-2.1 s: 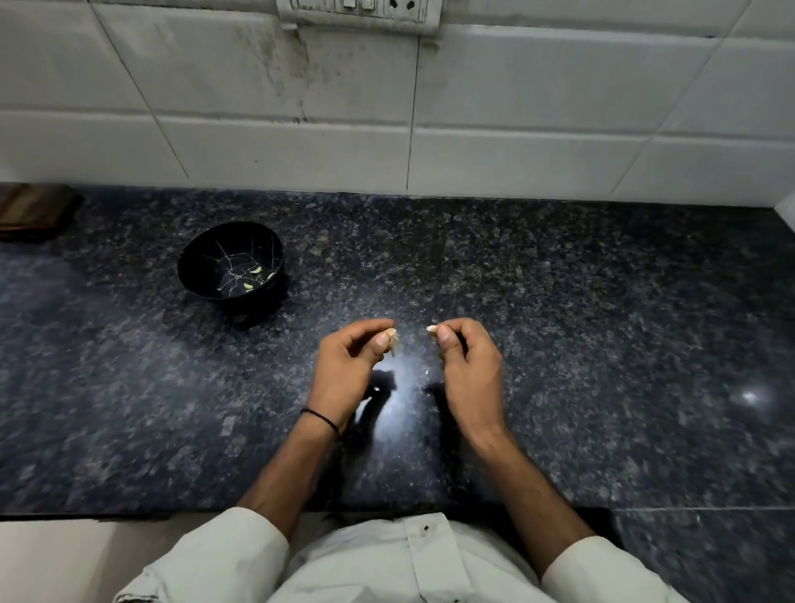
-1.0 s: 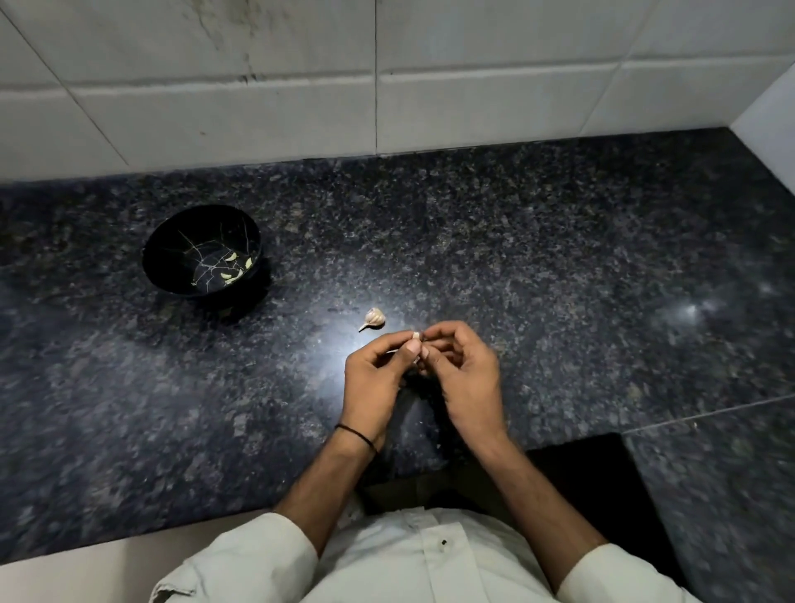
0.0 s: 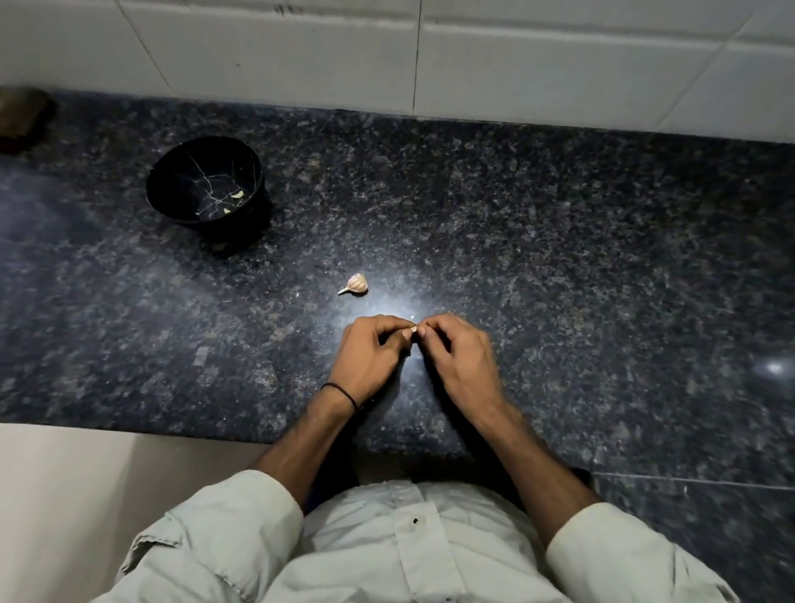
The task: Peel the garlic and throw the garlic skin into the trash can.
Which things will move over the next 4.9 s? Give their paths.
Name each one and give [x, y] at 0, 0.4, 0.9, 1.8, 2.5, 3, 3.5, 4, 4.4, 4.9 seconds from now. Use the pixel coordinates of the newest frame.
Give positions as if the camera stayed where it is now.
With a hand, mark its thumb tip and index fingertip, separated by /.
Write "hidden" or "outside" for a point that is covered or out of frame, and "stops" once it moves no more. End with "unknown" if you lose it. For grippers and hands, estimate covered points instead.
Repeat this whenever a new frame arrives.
left hand: [408, 331]/[419, 332] [403, 330]/[416, 331] [405, 327]/[421, 324] [394, 323]/[401, 319] [402, 328]/[413, 321] [401, 328]/[412, 324] [401, 326]/[414, 322] [396, 319]/[405, 311] [400, 321]/[404, 317] [396, 317]/[401, 317]
right hand: [426, 327]/[419, 333] [424, 326]/[419, 332] [427, 322]/[421, 329] [417, 318]/[428, 344] [417, 326]/[410, 333] [415, 325]/[411, 333] [419, 324]/[414, 334] [422, 309]/[430, 332] [414, 319]/[412, 324] [417, 320]/[410, 329]

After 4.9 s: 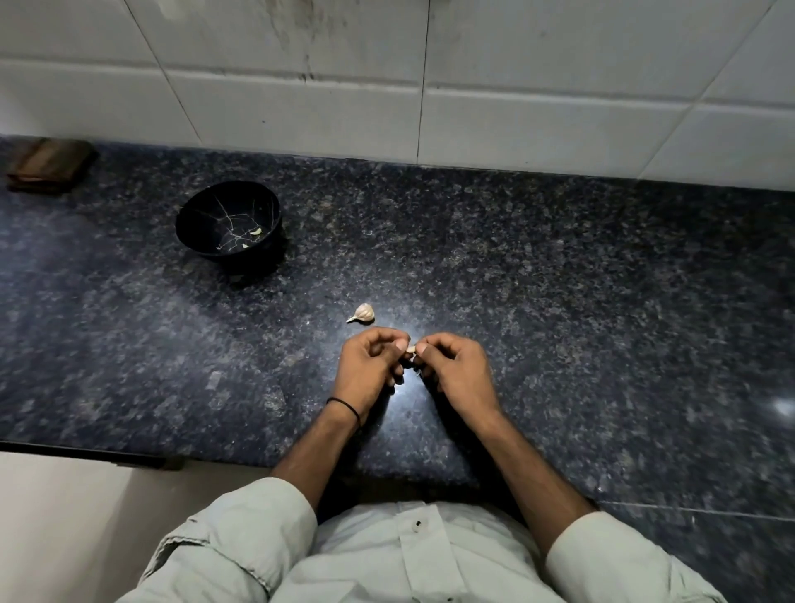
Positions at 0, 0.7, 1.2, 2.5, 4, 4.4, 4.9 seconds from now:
left hand: [401, 344]/[405, 344] [400, 351]/[406, 345] [396, 348]/[402, 341] [403, 349]/[409, 360] [410, 350]/[414, 351] stops

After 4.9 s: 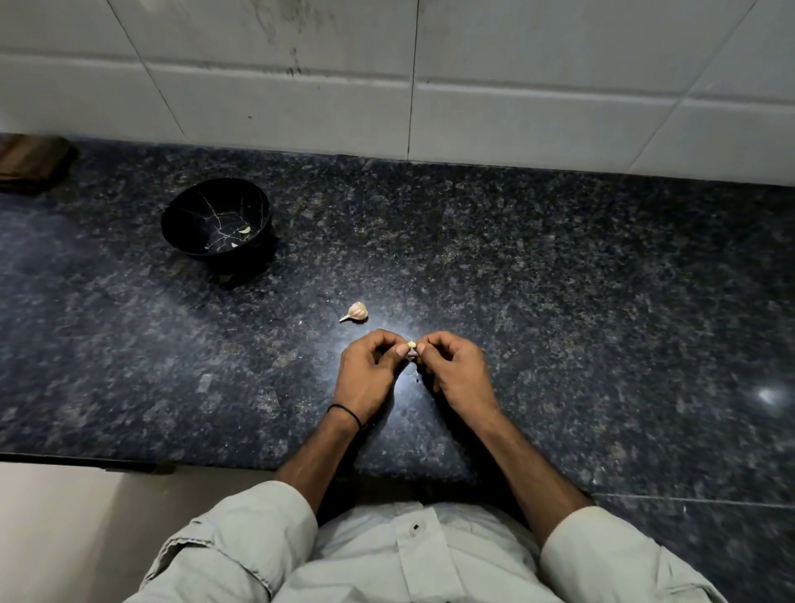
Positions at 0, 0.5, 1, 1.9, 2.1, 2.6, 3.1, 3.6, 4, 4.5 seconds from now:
garlic clove: [411, 346] [398, 336] [343, 339] stops
papery garlic skin scraps: [412, 354] [414, 355] [413, 353] hidden hidden [450, 363] [475, 576] outside outside outside
left hand: [402, 348]/[408, 350] [388, 336]/[397, 352] [337, 344]/[339, 340] [384, 378]/[383, 374] [381, 380]/[384, 372] [386, 364]/[396, 366] [445, 518]/[457, 530] outside outside outside
right hand: [421, 345]/[415, 353] [425, 339]/[420, 354] [435, 344]/[414, 334] [431, 388]/[421, 376] [428, 385]/[421, 375] [450, 370]/[452, 355] [479, 583]/[491, 564] outside outside outside

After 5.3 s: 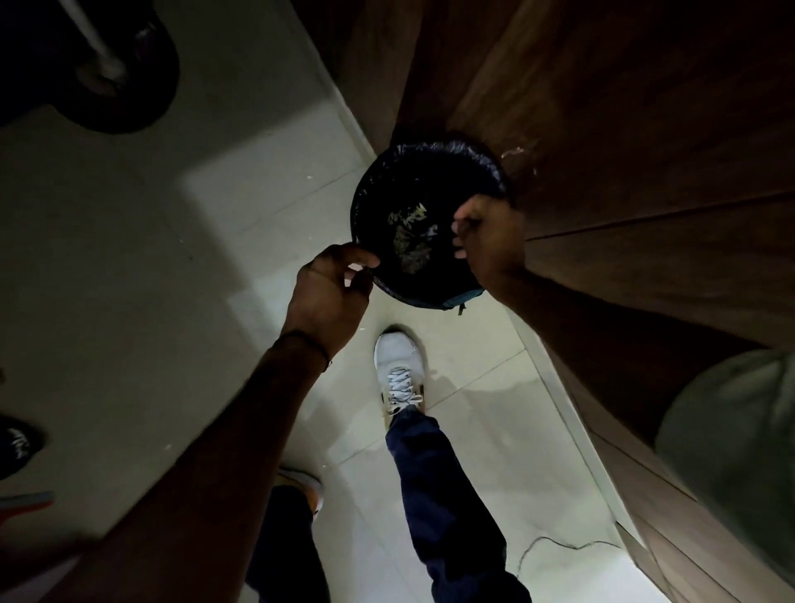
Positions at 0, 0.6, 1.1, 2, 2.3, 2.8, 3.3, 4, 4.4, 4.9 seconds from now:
right hand: [467, 230]/[452, 228] outside unknown

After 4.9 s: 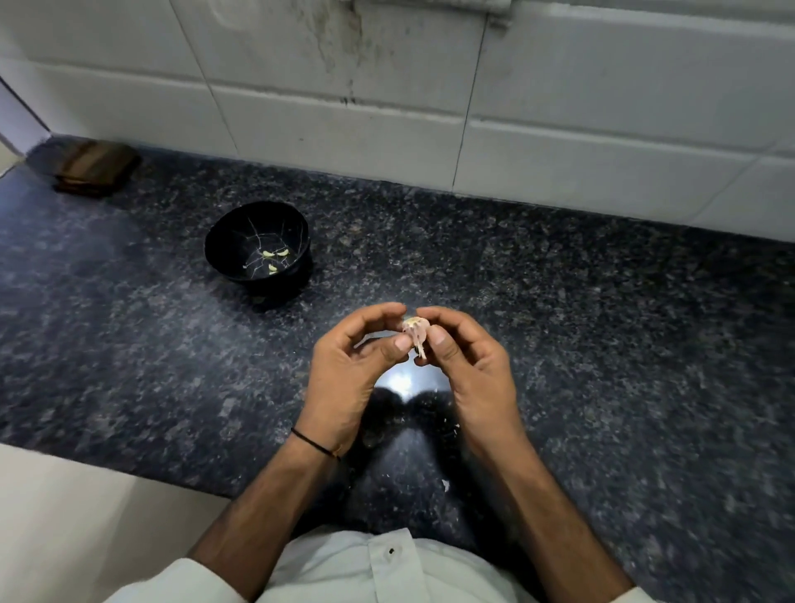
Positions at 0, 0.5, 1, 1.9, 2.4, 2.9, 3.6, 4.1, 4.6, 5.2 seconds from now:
small garlic bulb with stem: [416, 332] [381, 313] [382, 304] [386, 287] [388, 292] [388, 300] [387, 318] [392, 329] [390, 334] [371, 341]
left hand: [407, 341]/[402, 313] [370, 314]/[372, 299] [362, 294]/[376, 282] [373, 302]/[377, 266] [378, 305]/[381, 277] [380, 309]/[384, 285] [381, 328]/[385, 305] [386, 337]/[391, 313] [386, 340]/[395, 318] [366, 346]/[381, 333]
right hand: [432, 329]/[422, 316] [393, 306]/[385, 296] [391, 302]/[385, 284] [393, 288]/[390, 280] [407, 287]/[388, 285] [405, 297]/[393, 295] [399, 312]/[392, 316] [406, 329]/[393, 323] [399, 334]/[391, 326] [410, 352]/[410, 347]

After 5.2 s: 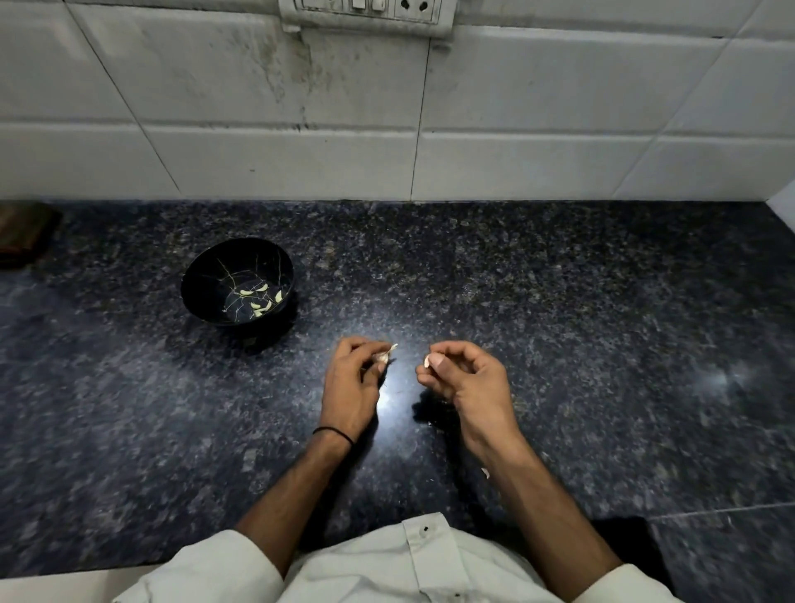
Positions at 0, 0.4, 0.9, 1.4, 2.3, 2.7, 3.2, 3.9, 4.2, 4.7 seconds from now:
small garlic bulb with stem: [384, 357] [389, 374] [397, 400] [397, 400] [397, 400] [397, 400] [397, 400] hidden hidden hidden
garlic clove: [427, 362] [430, 354] [420, 354] [428, 353] [426, 357] [429, 354] [418, 349] [429, 356] [441, 356] [469, 359]
left hand: [380, 363]/[392, 346] [401, 354]/[405, 343] [408, 350]/[414, 346] [418, 357]/[426, 347] [411, 355]/[427, 354] [419, 348]/[427, 359] [407, 349]/[422, 351] [421, 358]/[421, 346] [434, 364]/[435, 353] [460, 359]/[470, 362]
right hand: [431, 358]/[432, 353] [440, 351]/[432, 353] [433, 349]/[427, 358] [441, 344]/[436, 358] [439, 350]/[434, 368] [441, 344]/[438, 360] [440, 341]/[445, 374] [439, 350]/[434, 357] [452, 351]/[445, 357] [480, 355]/[475, 356]

